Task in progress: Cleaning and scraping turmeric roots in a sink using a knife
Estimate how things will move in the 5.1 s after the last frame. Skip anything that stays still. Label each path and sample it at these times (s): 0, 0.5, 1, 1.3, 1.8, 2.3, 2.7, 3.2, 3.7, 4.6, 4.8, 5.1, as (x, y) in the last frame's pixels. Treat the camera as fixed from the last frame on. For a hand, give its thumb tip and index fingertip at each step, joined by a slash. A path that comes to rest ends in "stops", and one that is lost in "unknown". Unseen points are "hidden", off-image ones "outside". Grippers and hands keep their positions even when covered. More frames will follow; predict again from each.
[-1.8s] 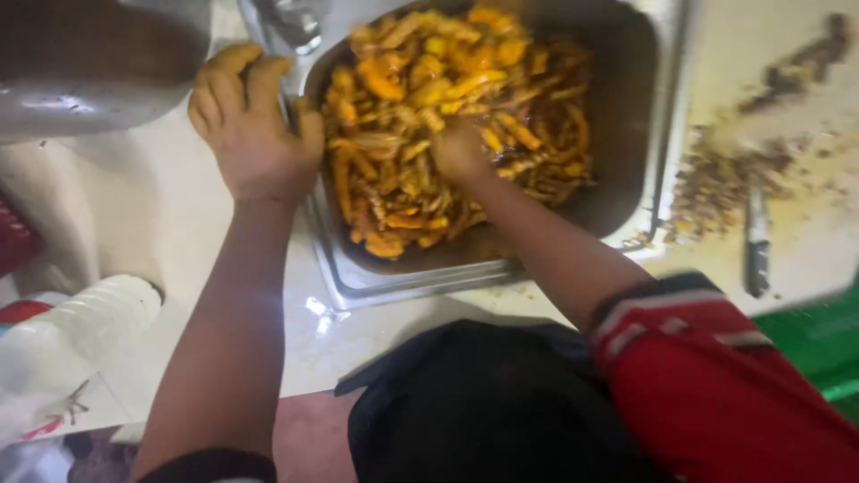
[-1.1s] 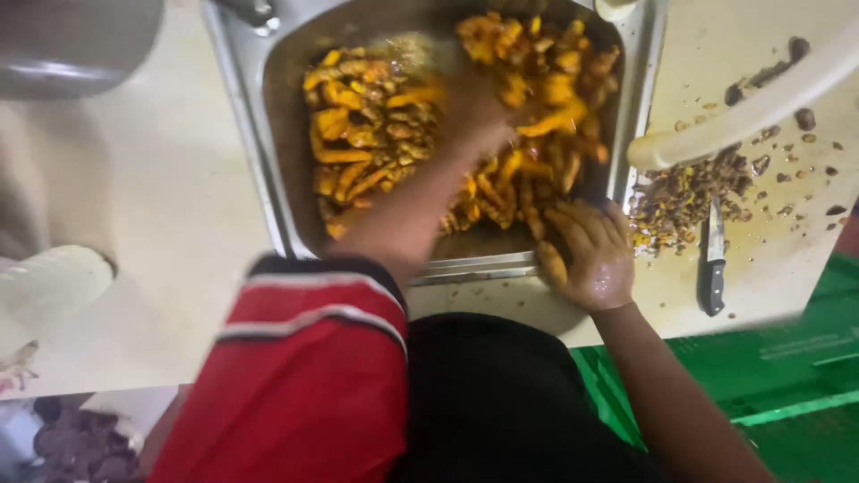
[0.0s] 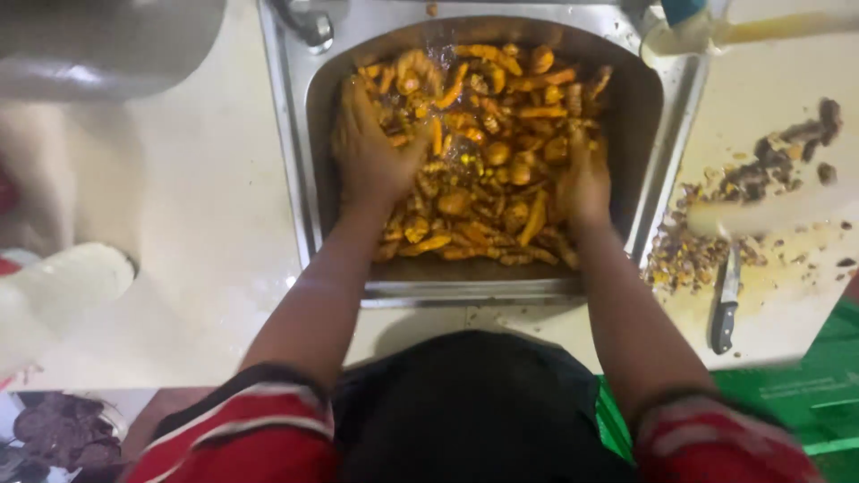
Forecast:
pile of turmeric roots: (476, 154) (469, 158) (474, 148) (471, 149) (463, 159) (461, 156) (469, 154) (468, 154) (469, 165) (471, 172) (461, 175) (465, 165)
left hand: (419, 123)/(368, 80) (442, 136)/(448, 116) (458, 157)/(395, 115) (471, 87)/(464, 118) (494, 119)/(497, 98) (482, 128)/(493, 114) (484, 126)/(495, 116) (484, 128)/(478, 118) (501, 277)/(504, 235) (353, 121)/(331, 118) (355, 127)/(339, 97) (353, 126)/(334, 88)
right hand: (585, 133)/(604, 121) (501, 132)/(494, 126) (530, 137)/(546, 99) (536, 83)/(509, 79) (551, 132)/(523, 120) (527, 193)/(538, 140) (496, 180)/(504, 158) (524, 200)/(522, 191) (769, 211)/(811, 192) (595, 160)/(593, 143) (561, 112)/(544, 111) (565, 76)/(561, 75)

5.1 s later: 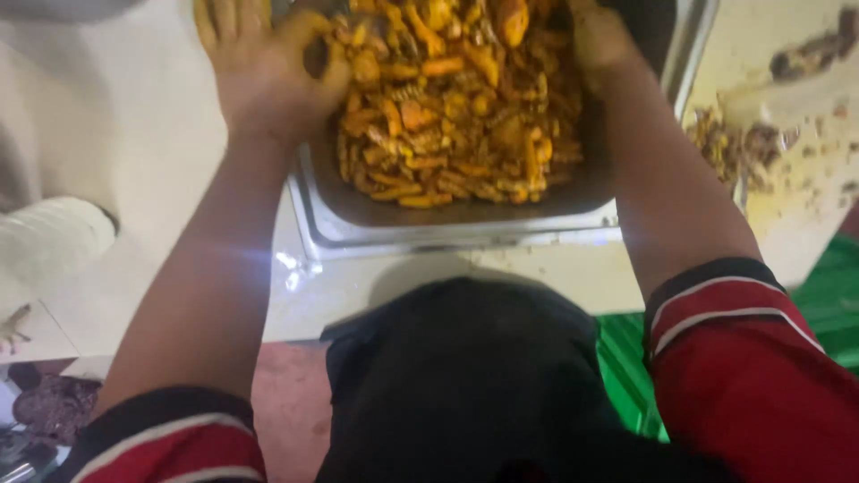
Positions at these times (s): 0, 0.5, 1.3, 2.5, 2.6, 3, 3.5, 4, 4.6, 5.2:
black-handled knife: (741, 195) (744, 197) (751, 201) (630, 270) (611, 253) (564, 272) (585, 303) (715, 239) (640, 248) (626, 236)
pile of turmeric roots: (459, 101) (469, 116) (471, 102) (468, 120) (468, 120) (468, 120) (468, 120) (468, 120) (465, 114) (495, 183)
left hand: (336, 53)/(311, 9) (325, 50)/(317, 16) (524, 130)/(526, 84) (520, 137)/(503, 114) (528, 167)/(506, 134) (541, 237)/(540, 204) (563, 264)/(562, 235) (522, 258)/(528, 255) (481, 144)/(515, 124) (534, 191)/(537, 160)
right hand: outside (733, 199)/(751, 188) (765, 209)/(777, 198) (657, 266)/(617, 237) (634, 271)/(592, 243) (575, 315)/(581, 259) (597, 346)/(608, 293) (731, 257)/(781, 205) (660, 244)/(661, 208) (641, 267)/(652, 212)

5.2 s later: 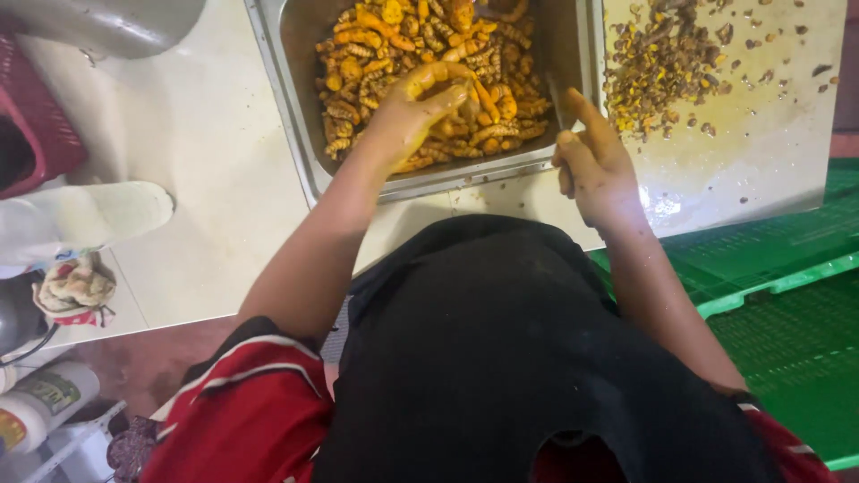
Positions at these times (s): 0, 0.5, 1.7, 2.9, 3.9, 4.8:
black-handled knife: (564, 127) (516, 138) (514, 142) (502, 166) (625, 166) (508, 151)
left hand: (464, 93)/(468, 75) (493, 114)/(505, 97) (497, 121)/(496, 103) (481, 167)/(494, 101) (451, 139)/(459, 115) (491, 124)/(503, 103)
right hand: (567, 134)/(572, 93) (520, 161)/(521, 100) (525, 160)/(520, 110) (508, 193)/(506, 131) (632, 120)/(656, 95) (517, 166)/(516, 108)

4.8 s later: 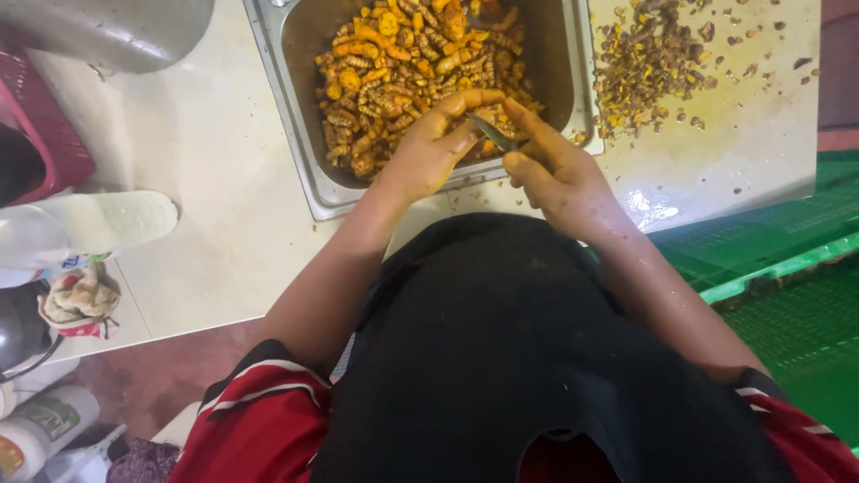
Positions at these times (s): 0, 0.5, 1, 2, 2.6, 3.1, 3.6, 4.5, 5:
black-handled knife: (505, 144) (516, 137) (634, 120) (507, 135) (643, 149) (601, 159) (624, 123) (620, 128) (607, 151)
left hand: (488, 118)/(498, 99) (495, 132)/(509, 104) (475, 129)/(475, 101) (478, 120)/(482, 113) (388, 109)/(390, 115) (397, 76)/(407, 53) (399, 45)/(407, 27) (409, 33)/(403, 12) (391, 52)/(420, 47)
right hand: (514, 157)/(511, 102) (522, 156)/(513, 114) (633, 110)/(651, 56) (515, 152)/(506, 112) (663, 104)/(670, 68) (600, 146)/(604, 112) (602, 130)/(599, 113) (600, 132)/(598, 116) (614, 123)/(619, 101)

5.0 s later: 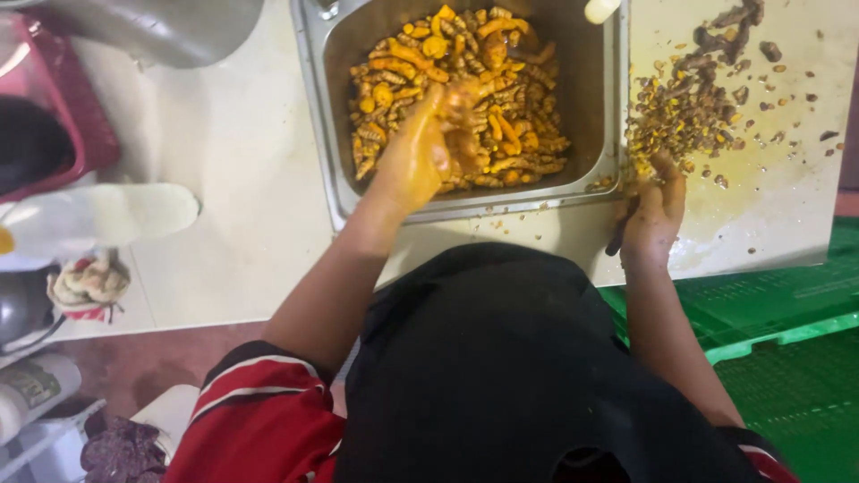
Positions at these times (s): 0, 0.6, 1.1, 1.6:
black-handled knife: (634, 204) (508, 230) (502, 225) (496, 230)
thick turmeric root piece: (456, 102) (489, 194) (487, 186) (479, 200)
left hand: (439, 89)/(466, 85) (461, 146)/(495, 173) (454, 139)/(486, 167) (451, 142)/(478, 186)
right hand: (645, 180)/(651, 157) (513, 251)/(522, 184) (508, 245)/(514, 190) (504, 251)/(506, 198)

